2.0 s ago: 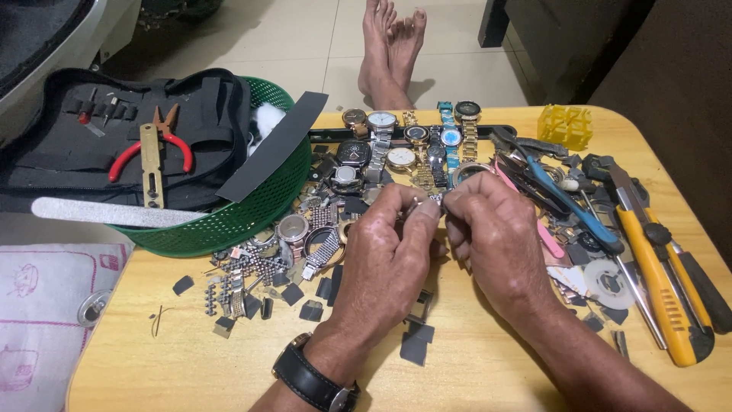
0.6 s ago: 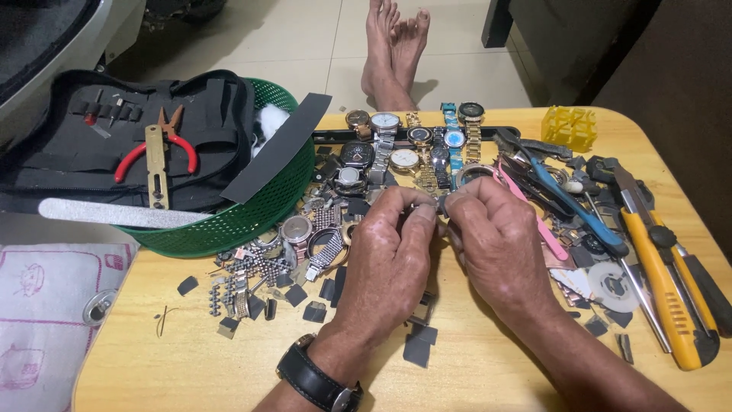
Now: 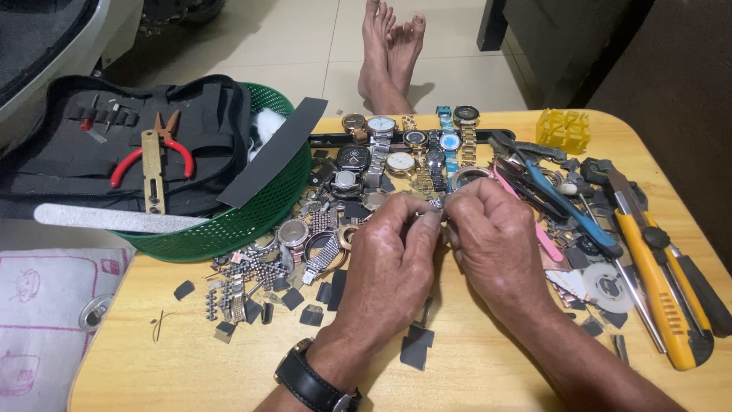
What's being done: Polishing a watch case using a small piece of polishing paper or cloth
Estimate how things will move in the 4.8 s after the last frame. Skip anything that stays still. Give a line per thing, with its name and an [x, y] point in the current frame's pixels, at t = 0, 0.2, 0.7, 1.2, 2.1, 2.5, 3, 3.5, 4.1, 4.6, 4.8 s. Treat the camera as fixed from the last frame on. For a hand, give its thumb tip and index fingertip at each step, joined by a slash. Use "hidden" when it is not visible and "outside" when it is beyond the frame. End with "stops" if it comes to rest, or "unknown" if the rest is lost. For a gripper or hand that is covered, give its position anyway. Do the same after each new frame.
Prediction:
left hand: [433, 222]/[444, 227] [429, 218]/[438, 217] [427, 219]/[438, 219] [429, 215]/[437, 213] [426, 218]/[436, 216] [432, 221]/[442, 224] [424, 218]/[436, 218] [423, 218]/[435, 217] [422, 217]/[431, 215] [428, 218]/[434, 215] [430, 220]/[438, 220]

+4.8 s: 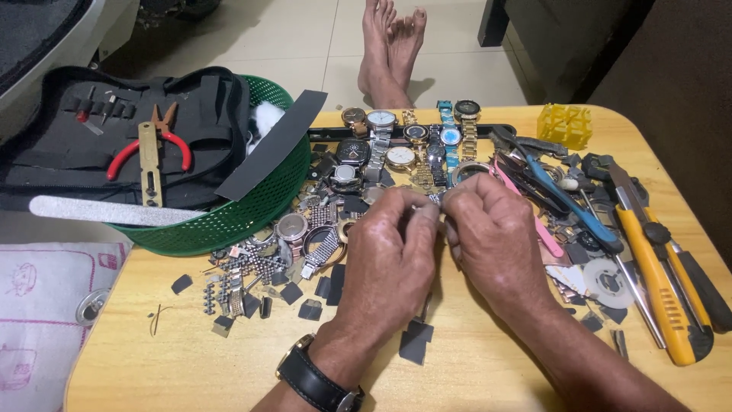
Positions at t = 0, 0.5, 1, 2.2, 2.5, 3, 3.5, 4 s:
left hand: [431, 215]/[438, 215] [435, 216]/[441, 222] [430, 214]/[437, 213] [437, 216]/[444, 223] [434, 215]/[440, 217] [427, 211]/[435, 208] [420, 202]/[433, 206] [432, 202]/[436, 215]

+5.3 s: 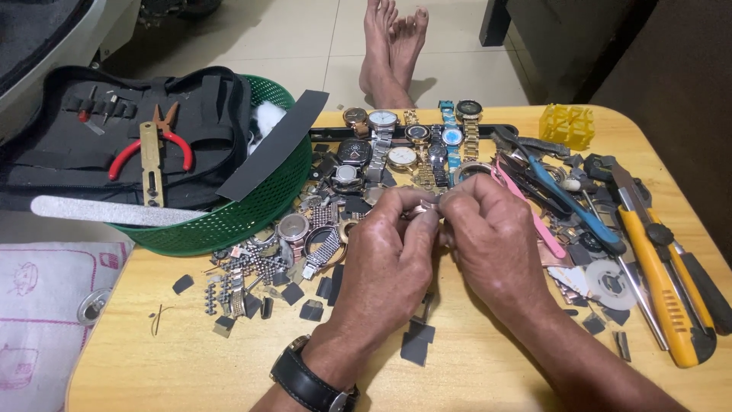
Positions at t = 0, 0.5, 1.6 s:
left hand: [435, 220]/[440, 204] [420, 208]/[420, 195] [421, 198]/[421, 203]

